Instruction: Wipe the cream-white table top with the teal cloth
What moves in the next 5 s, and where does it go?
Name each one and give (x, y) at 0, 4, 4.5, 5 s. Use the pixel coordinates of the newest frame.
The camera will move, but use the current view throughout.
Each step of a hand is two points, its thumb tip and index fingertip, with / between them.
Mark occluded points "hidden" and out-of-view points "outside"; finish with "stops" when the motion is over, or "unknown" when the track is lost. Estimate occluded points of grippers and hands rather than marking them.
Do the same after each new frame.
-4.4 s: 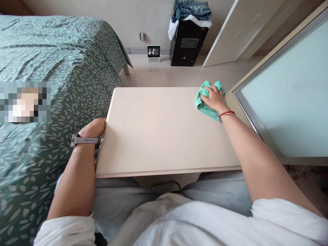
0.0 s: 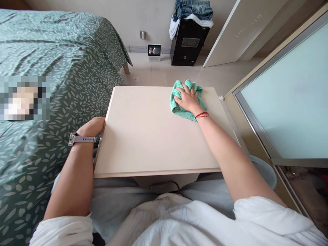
teal cloth: (187, 100) (164, 98) (166, 119) (165, 155)
right hand: (174, 97)/(174, 89) (152, 99)/(149, 89) (153, 121)/(150, 107) (149, 173)/(141, 152)

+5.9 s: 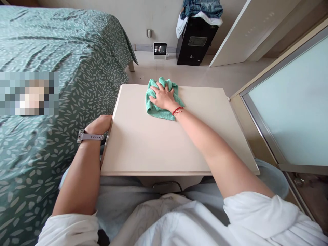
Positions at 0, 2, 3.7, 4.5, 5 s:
teal cloth: (162, 99) (149, 104) (144, 141) (143, 96) (146, 113)
right hand: (149, 97)/(149, 88) (137, 102)/(137, 93) (129, 145)/(123, 128) (132, 95)/(132, 87) (134, 113)/(132, 102)

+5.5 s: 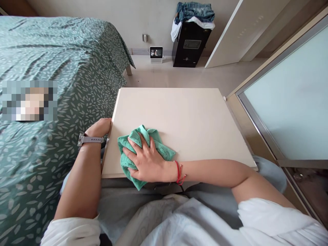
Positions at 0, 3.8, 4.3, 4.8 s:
teal cloth: (142, 154) (132, 99) (136, 121) (143, 165)
right hand: (129, 167)/(120, 148) (121, 95)/(124, 89) (125, 123)/(119, 112) (142, 180)/(126, 184)

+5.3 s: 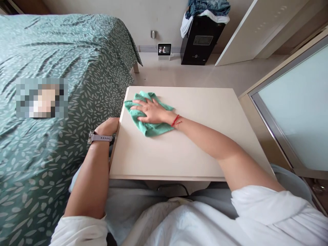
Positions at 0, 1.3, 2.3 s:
teal cloth: (148, 113) (157, 164) (165, 99)
right hand: (140, 119)/(129, 109) (156, 181)/(138, 181) (153, 101)/(149, 91)

